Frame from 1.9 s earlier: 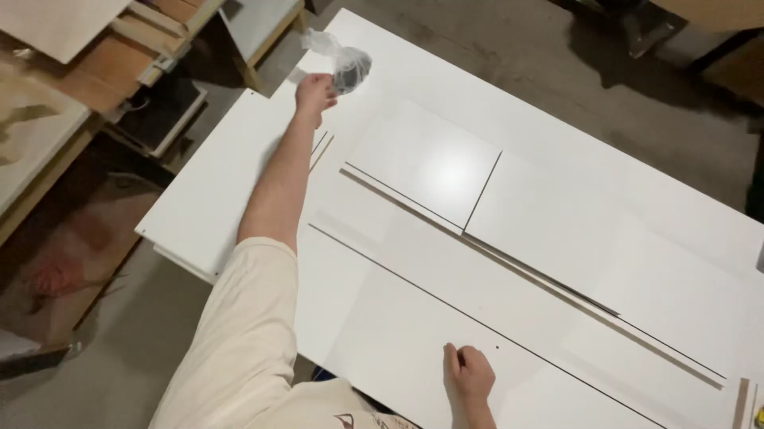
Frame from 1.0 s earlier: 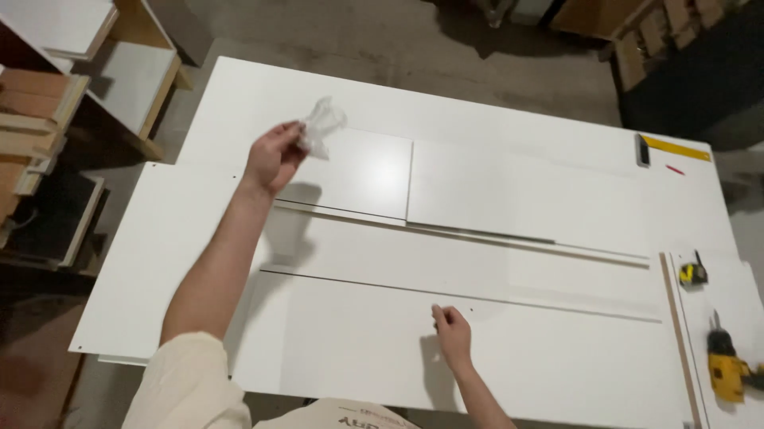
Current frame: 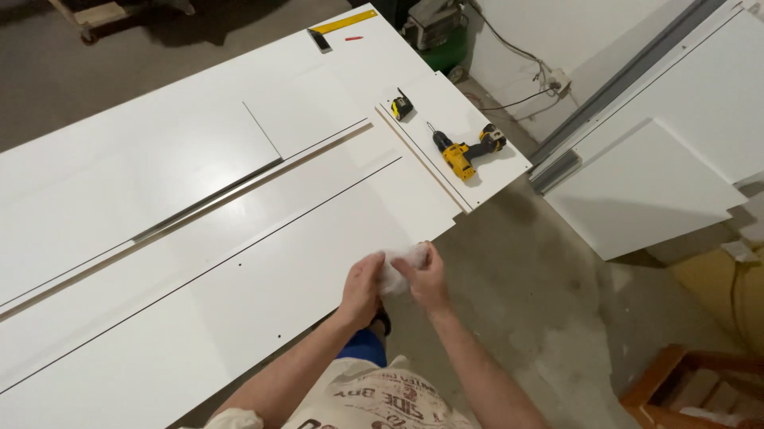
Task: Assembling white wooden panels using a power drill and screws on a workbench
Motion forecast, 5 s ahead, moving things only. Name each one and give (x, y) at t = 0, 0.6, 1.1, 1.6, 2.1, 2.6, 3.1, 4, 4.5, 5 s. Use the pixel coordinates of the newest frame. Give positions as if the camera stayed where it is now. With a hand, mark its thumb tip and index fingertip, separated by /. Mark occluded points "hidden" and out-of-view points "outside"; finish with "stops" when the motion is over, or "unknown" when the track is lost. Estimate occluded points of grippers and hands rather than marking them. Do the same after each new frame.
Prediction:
clear plastic bag of screws: (399, 269) (403, 157) (391, 79) (380, 66) (374, 73) (381, 71) stops
black and yellow tape measure: (401, 108) (401, 108) (401, 108) (401, 108) (401, 108) (409, 105) (375, 41) stops
thin metal driver bit: (402, 93) (402, 93) (402, 93) (402, 93) (402, 93) (403, 94) (393, 48) stops
yellow and black cordless drill: (466, 154) (466, 154) (466, 154) (466, 154) (466, 154) (466, 154) (466, 154) (398, 194) (360, 239) (332, 121)
left hand: (381, 256)/(387, 267) (376, 137)/(385, 146) (367, 72)/(368, 73) (354, 68)/(345, 75) (364, 81)/(362, 74) (383, 137)/(383, 128) (429, 201)/(423, 200) (427, 241)/(423, 240) (447, 262)/(441, 261) (438, 278)/(431, 280)
right hand: (388, 263)/(406, 250) (424, 141)/(425, 140) (405, 71)/(403, 72) (393, 42)/(399, 30) (393, 75)/(376, 54) (421, 109)/(401, 95) (396, 43)/(400, 25) (412, 203)/(390, 185) (368, 239)/(353, 229) (336, 119)/(329, 122)

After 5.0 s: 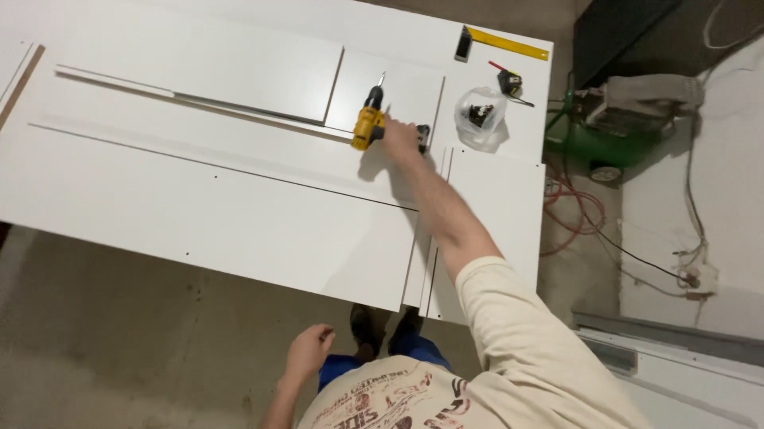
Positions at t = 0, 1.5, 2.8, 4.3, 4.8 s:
yellow and black cordless drill: (380, 127) (395, 131) stops
long white grooved panel: (203, 214) (210, 232) (229, 244) (201, 246) (200, 249)
short white panel with corner holes: (489, 226) (489, 226) (487, 241) (461, 193) (449, 184)
left hand: (333, 335)/(332, 330) (241, 221)/(243, 214) (420, 276)/(413, 264) (409, 279)/(391, 267) (408, 282)/(393, 268)
right hand: (387, 129)/(382, 125) (414, 262)/(413, 252) (520, 309)/(535, 311) (445, 262)/(464, 234) (428, 244)/(448, 214)

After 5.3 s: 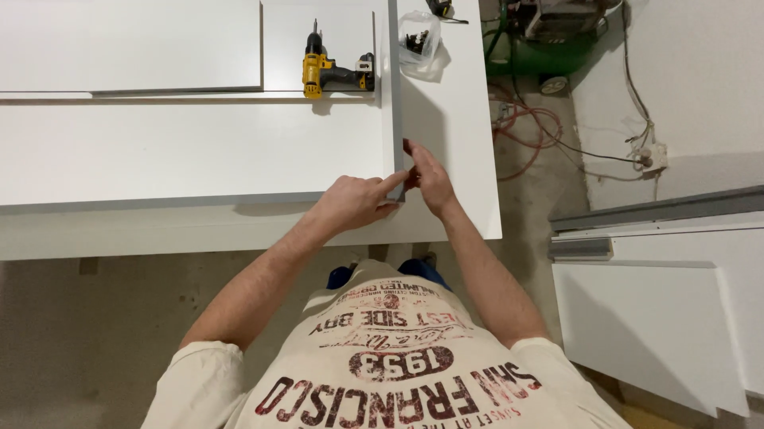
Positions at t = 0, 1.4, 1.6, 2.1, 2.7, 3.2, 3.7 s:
long white grooved panel: (167, 226) (169, 225) (168, 229) (166, 223) (182, 222) (151, 230) (152, 223)
short white panel with corner holes: (393, 101) (389, 103) (388, 99) (398, 97) (451, 162) (453, 164) (436, 167)
left hand: (393, 207)/(404, 176) (398, 206)/(408, 179) (395, 205)/(405, 183) (377, 201)/(377, 184) (302, 204)/(301, 193) (196, 208)/(181, 196) (23, 217)/(25, 219)
right hand: (415, 150)/(405, 140) (378, 215)/(388, 190) (401, 207)/(399, 205) (405, 138)/(421, 138) (501, 190)/(506, 193) (498, 192)/(510, 196) (494, 180)/(499, 199)

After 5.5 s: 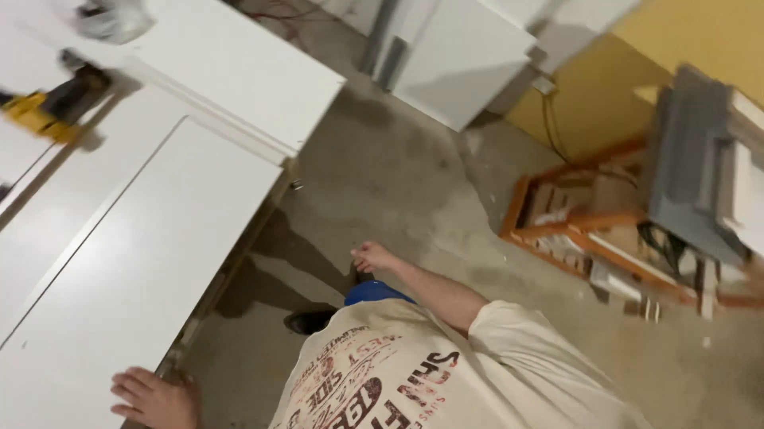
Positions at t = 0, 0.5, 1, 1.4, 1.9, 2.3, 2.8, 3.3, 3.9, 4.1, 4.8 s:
long white grooved panel: (107, 304) (110, 268) stops
left hand: (182, 371)/(128, 369) (261, 263)/(256, 258) (583, 242)/(578, 240) (554, 88)/(546, 98) outside outside outside outside outside outside outside
right hand: (350, 250)/(355, 255) (455, 270)/(450, 272) (447, 221)/(446, 228) (421, 118)/(416, 117) (367, 5)/(353, 1) outside outside outside outside outside outside

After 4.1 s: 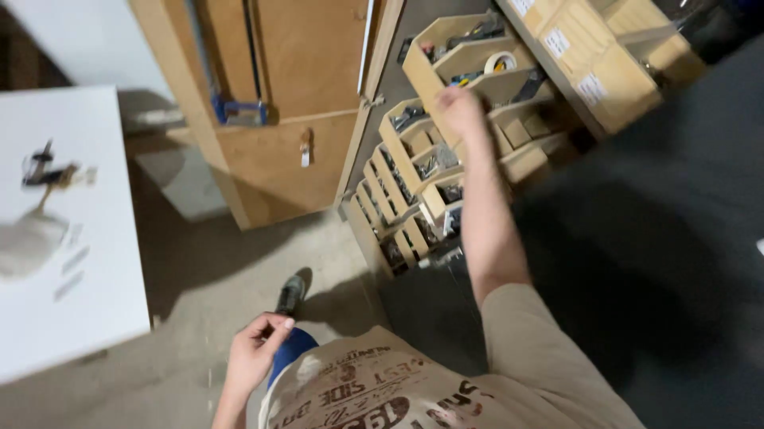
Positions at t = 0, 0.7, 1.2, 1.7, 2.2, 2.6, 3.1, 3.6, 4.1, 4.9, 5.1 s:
yellow plastic scraper: hidden hidden (471, 77) (412, 416) outside outside outside outside outside outside outside
left hand: (289, 322)/(287, 333) (278, 172)/(277, 182) (324, 166)/(318, 177) (417, 386)/(452, 397) outside outside outside outside outside outside outside
right hand: (445, 103)/(436, 103) (468, 98)/(485, 91) (478, 92)/(481, 92) outside/(392, 419) outside outside outside outside outside outside outside

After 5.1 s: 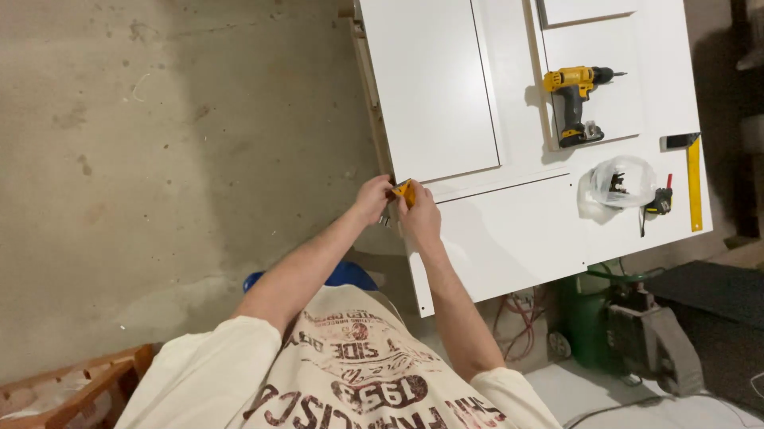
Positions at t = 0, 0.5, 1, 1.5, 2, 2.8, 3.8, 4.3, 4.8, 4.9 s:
yellow plastic scraper: (405, 191) (393, 147) (364, 50) outside outside outside outside outside outside outside
left hand: (393, 185)/(391, 176) (378, 144)/(380, 147) (353, 28)/(348, 31) outside outside outside outside outside outside outside
right hand: (401, 197)/(413, 181) (387, 151)/(404, 140) (356, 48)/(376, 44) outside outside outside outside outside outside outside

